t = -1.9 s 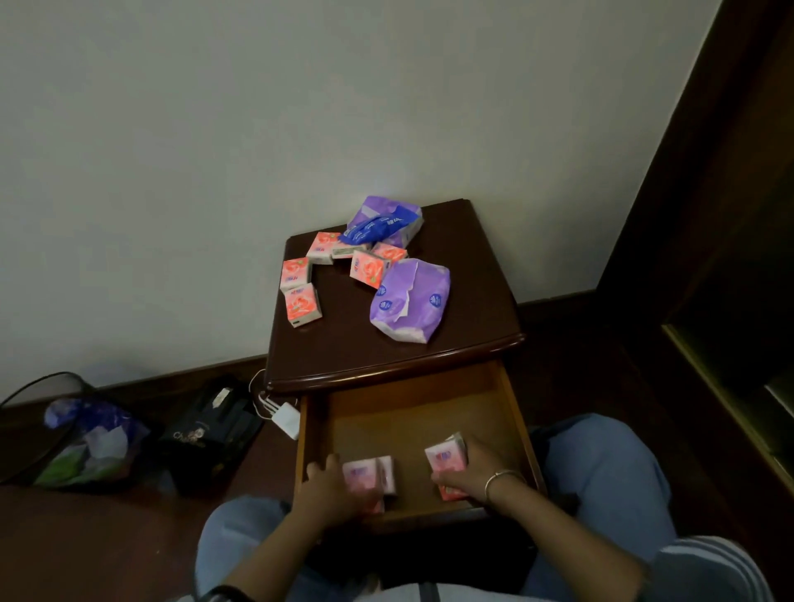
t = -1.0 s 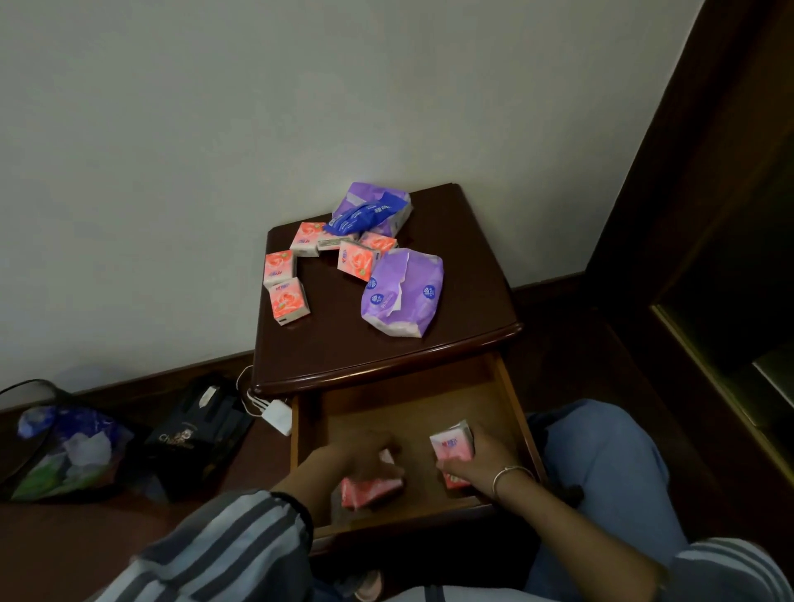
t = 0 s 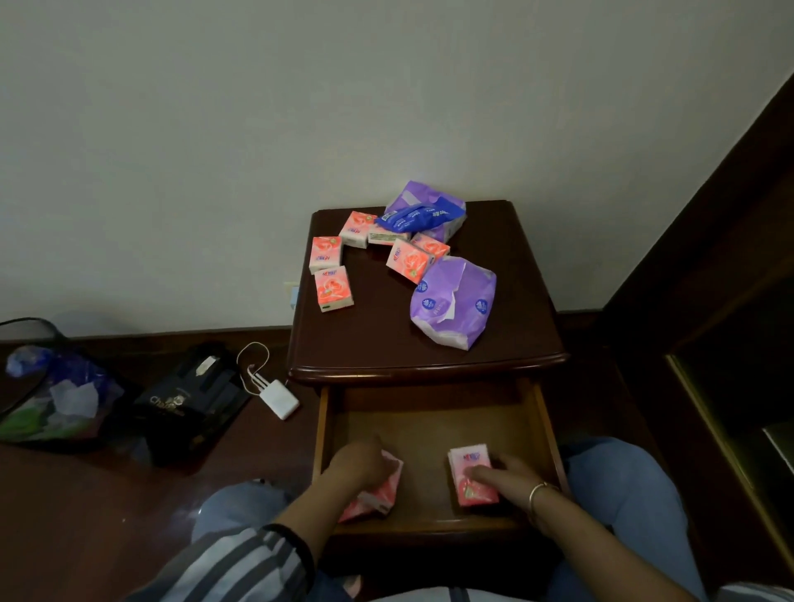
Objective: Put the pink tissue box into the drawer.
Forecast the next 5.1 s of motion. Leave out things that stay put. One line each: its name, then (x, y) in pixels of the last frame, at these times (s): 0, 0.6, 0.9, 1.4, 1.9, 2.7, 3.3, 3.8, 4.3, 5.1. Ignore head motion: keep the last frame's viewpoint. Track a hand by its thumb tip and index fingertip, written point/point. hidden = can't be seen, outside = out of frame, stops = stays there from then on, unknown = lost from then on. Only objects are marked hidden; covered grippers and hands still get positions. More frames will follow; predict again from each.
stack of pink tissue packs: (377, 489) (398, 491) (421, 452) (413, 470) (347, 489) (344, 487) stops
stack of pink tissue packs: (473, 475) (471, 469) (483, 470) (469, 471) (384, 486) (380, 489) (380, 479) stops
small pink tissue pack: (325, 253) (325, 253) (325, 253) (325, 253) (325, 253) (325, 253) (325, 253) (325, 253) (315, 235) (335, 234)
small pink tissue pack: (333, 288) (333, 288) (333, 288) (333, 288) (333, 288) (333, 288) (333, 288) (327, 287) (343, 296) (432, 249)
small pink tissue pack: (357, 228) (357, 228) (357, 228) (357, 228) (357, 228) (357, 228) (357, 228) (357, 228) (357, 228) (346, 251)
left hand: (395, 461)/(380, 455) (421, 466)/(402, 443) (422, 427)/(397, 415) (426, 458)/(432, 434) (355, 463)/(352, 420) (337, 464)/(332, 422) (332, 374)/(328, 353) (307, 250)/(293, 245) (328, 232)/(303, 237) (352, 245)/(324, 242)
right hand: (465, 473)/(470, 461) (465, 466)/(476, 449) (478, 463)/(485, 452) (464, 466)/(470, 451) (374, 484)/(373, 471) (367, 465)/(366, 465) (449, 391)/(438, 380) (335, 297)/(330, 278) (344, 308)/(344, 283) (423, 264)/(427, 222)

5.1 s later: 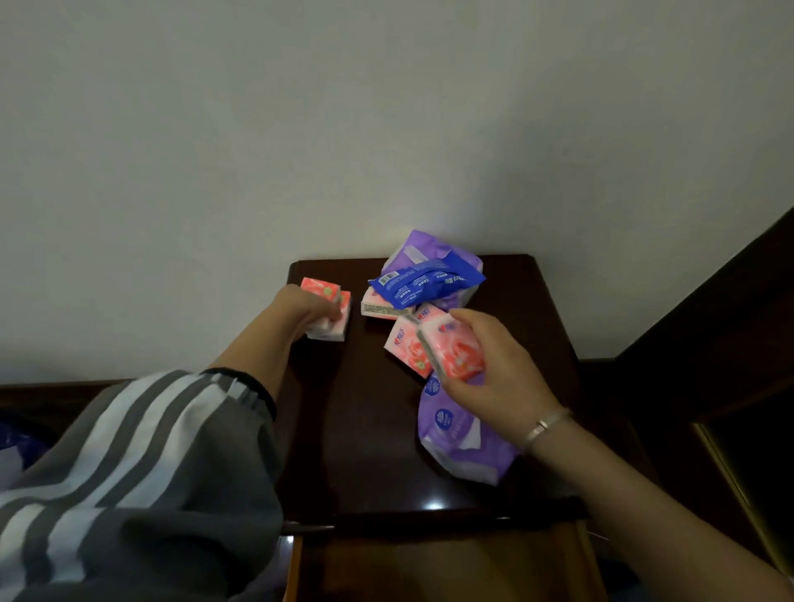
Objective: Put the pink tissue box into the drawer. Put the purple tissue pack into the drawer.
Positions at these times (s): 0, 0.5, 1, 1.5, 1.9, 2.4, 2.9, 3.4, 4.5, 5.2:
small pink tissue pack: (320, 295) (302, 362) (289, 373) (322, 522) (358, 542) (353, 566) (327, 579) (335, 581) (325, 576) (325, 576)
small pink tissue pack: (452, 348) (409, 339) (404, 345) (453, 559) (445, 578) (422, 571) (376, 573) (375, 580) hidden hidden
small pink tissue pack: (333, 320) (316, 387) (311, 390) (342, 549) hidden hidden hidden hidden hidden hidden
small pink tissue pack: (408, 345) (399, 346) (396, 356) (424, 549) hidden hidden hidden hidden hidden hidden
left hand: (341, 313)/(306, 304) (317, 376)/(280, 369) (312, 379)/(274, 373) (343, 541)/(321, 526) (385, 554)/(319, 530) (351, 587)/(347, 533) outside/(306, 538) (317, 601)/(334, 546) outside/(420, 570) outside/(429, 576)
right hand: (441, 374)/(447, 313) (416, 343)/(407, 316) (399, 363)/(423, 317) (443, 587)/(440, 549) (437, 600)/(439, 573) (412, 585)/(422, 560) (388, 555)/(400, 523) (379, 534)/(374, 519) outside/(497, 567) (583, 477)/(563, 441)

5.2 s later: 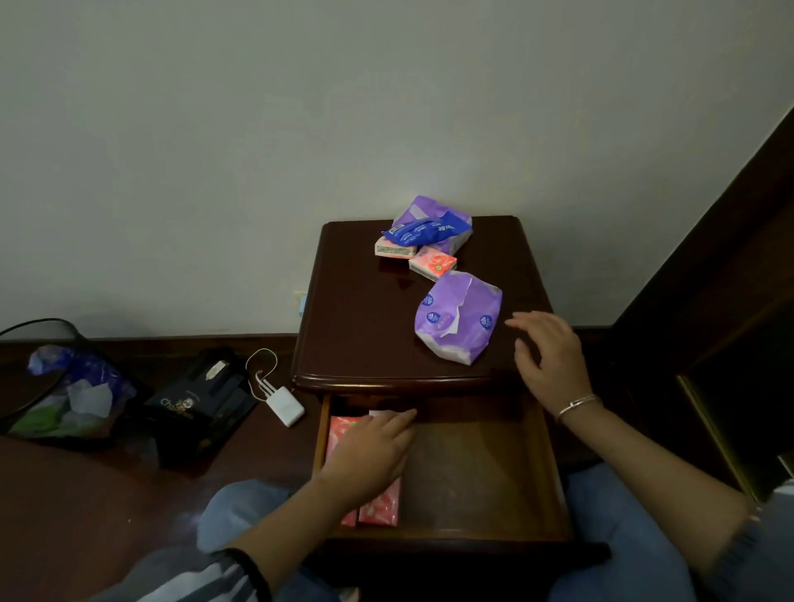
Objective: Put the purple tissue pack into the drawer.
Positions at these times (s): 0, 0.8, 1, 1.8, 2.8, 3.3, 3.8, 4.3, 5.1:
small pink tissue pack: (433, 263) (433, 263) (433, 263) (433, 263) (411, 264) (337, 314) (335, 309) (335, 308) (361, 409)
small pink tissue pack: (395, 248) (395, 248) (395, 248) (404, 257) (399, 261) (329, 319) (330, 320) (330, 324) (342, 418)
blue and pink wet wipes pack: (426, 231) (434, 227) (424, 207) (347, 243) (347, 243) (347, 243) (347, 243) (351, 251) (514, 426)
left hand: (409, 448)/(417, 425) (421, 239)/(420, 223) (406, 214)/(404, 204) (402, 270)/(401, 234) (403, 281)/(387, 257) (342, 336)/(317, 326) (346, 334)/(317, 321) (346, 330)/(316, 316) (372, 426)/(347, 421)
right hand: (521, 341)/(511, 322) (458, 321)/(461, 291) (466, 322)/(462, 291) (468, 311)/(465, 290) (468, 308)/(468, 292) (487, 297)/(486, 286) (374, 272)/(367, 242) (365, 253)/(350, 246) (506, 410)/(496, 400)

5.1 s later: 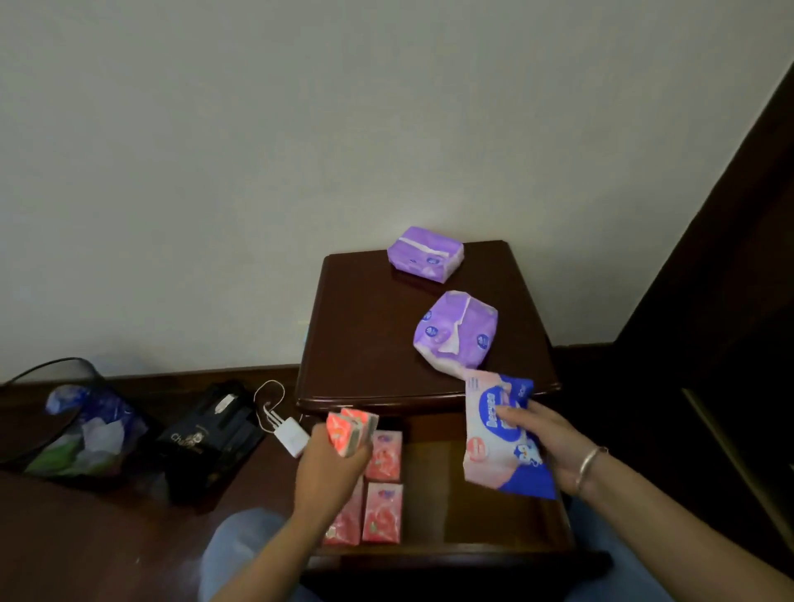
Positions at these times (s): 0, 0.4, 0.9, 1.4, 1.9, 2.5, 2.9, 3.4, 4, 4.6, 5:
small pink tissue pack: (360, 425) (455, 458) (456, 485) (441, 521) (441, 521) hidden hidden hidden hidden hidden hidden
small pink tissue pack: (342, 433) (449, 458) (455, 484) (425, 509) stops
blue and pink wet wipes pack: (504, 432) (533, 479) (526, 477) (525, 479) (521, 480) (519, 479) (520, 478) (516, 484) (496, 480) (507, 482) (499, 480)
left hand: (371, 441)/(348, 437) (468, 476)/(429, 446) (463, 480)/(440, 439) (441, 492)/(433, 476) (399, 458)/(396, 430) (442, 511)/(438, 487) (457, 526)/(445, 510) (451, 508)/(444, 500) (457, 449)/(448, 440) (480, 450)/(473, 442) (441, 502)/(440, 489)
right hand: (495, 417)/(487, 410) (524, 465)/(528, 454) (519, 462)/(533, 449) (516, 472)/(535, 454) (513, 473)/(531, 456) (512, 475)/(531, 454) (513, 474)/(533, 453) (511, 472)/(530, 445) (498, 462)/(502, 440) (544, 481)/(559, 454) (504, 489)/(501, 443)

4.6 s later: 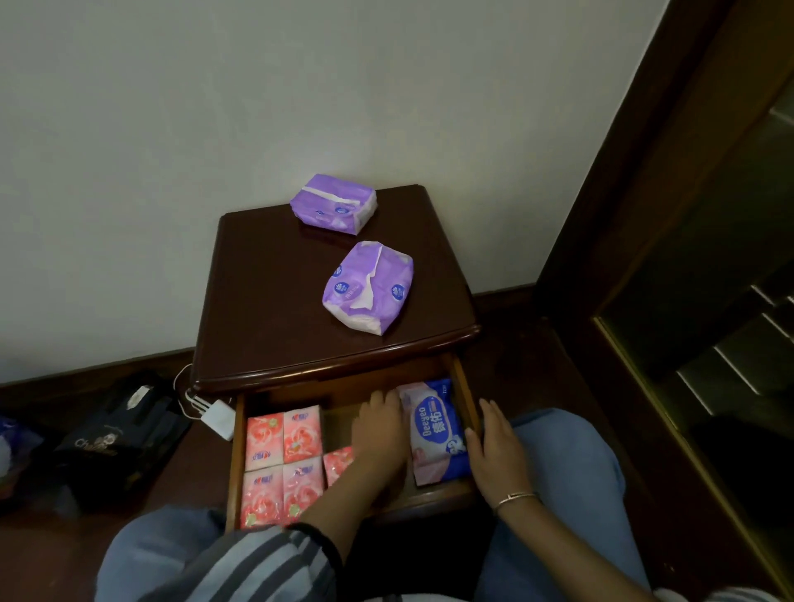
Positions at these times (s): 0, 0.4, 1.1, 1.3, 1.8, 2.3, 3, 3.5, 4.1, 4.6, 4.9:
purple tissue pack: (368, 287) (368, 287) (368, 287) (368, 287) (403, 245) (402, 245) (404, 262) (383, 418) (348, 403) (349, 401) (329, 402)
purple tissue pack: (334, 204) (334, 204) (334, 204) (334, 204) (334, 204) (336, 206) (276, 278) (254, 402) (212, 397) (234, 370) (358, 383)
left hand: (404, 405)/(398, 397) (367, 464)/(368, 450) (354, 439)/(361, 413) (303, 357)/(308, 346) (288, 247)/(284, 222) (301, 221)/(302, 213) (268, 300)/(258, 299) (235, 412)/(232, 405) (197, 418)/(187, 407) (224, 396)/(214, 381) (358, 400)/(348, 390)
right hand: (466, 425)/(480, 396) (429, 439)/(424, 394) (421, 413)/(410, 388) (370, 340)/(373, 300) (399, 292)/(403, 265) (399, 285)/(402, 262) (414, 303)/(414, 290) (422, 436)/(417, 434) (350, 432)/(355, 393) (365, 423)/(362, 396) (380, 418)/(360, 419)

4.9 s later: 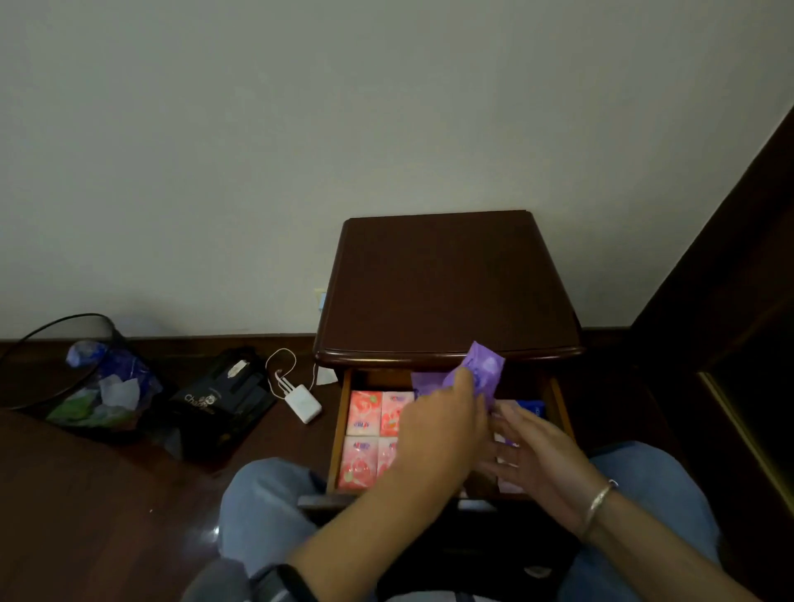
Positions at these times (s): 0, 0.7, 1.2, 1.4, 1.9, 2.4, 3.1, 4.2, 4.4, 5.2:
purple tissue pack: (429, 382) (429, 382) (452, 395) (449, 392) (443, 389) (437, 387) (437, 387) (480, 398) (487, 410) (487, 419)
purple tissue pack: (476, 375) (525, 442) (546, 434) (537, 428) (496, 430) (496, 430) (518, 489) stops
left hand: (478, 388)/(466, 379) (410, 443)/(420, 425) (461, 419)/(450, 402) (446, 409)/(439, 391) (432, 417)/(439, 392) (474, 461)/(477, 425) (444, 436)/(461, 401) (439, 427)/(455, 414) (448, 449)/(462, 438) (431, 406)/(411, 394)
right hand: (495, 410)/(473, 409) (550, 450)/(540, 429) (579, 454)/(576, 428) (567, 449)/(565, 424) (520, 458)/(514, 445) (508, 463)/(521, 412) (524, 461)/(522, 430) (516, 467)/(511, 450) (539, 452)/(537, 430) (519, 466)/(514, 453)

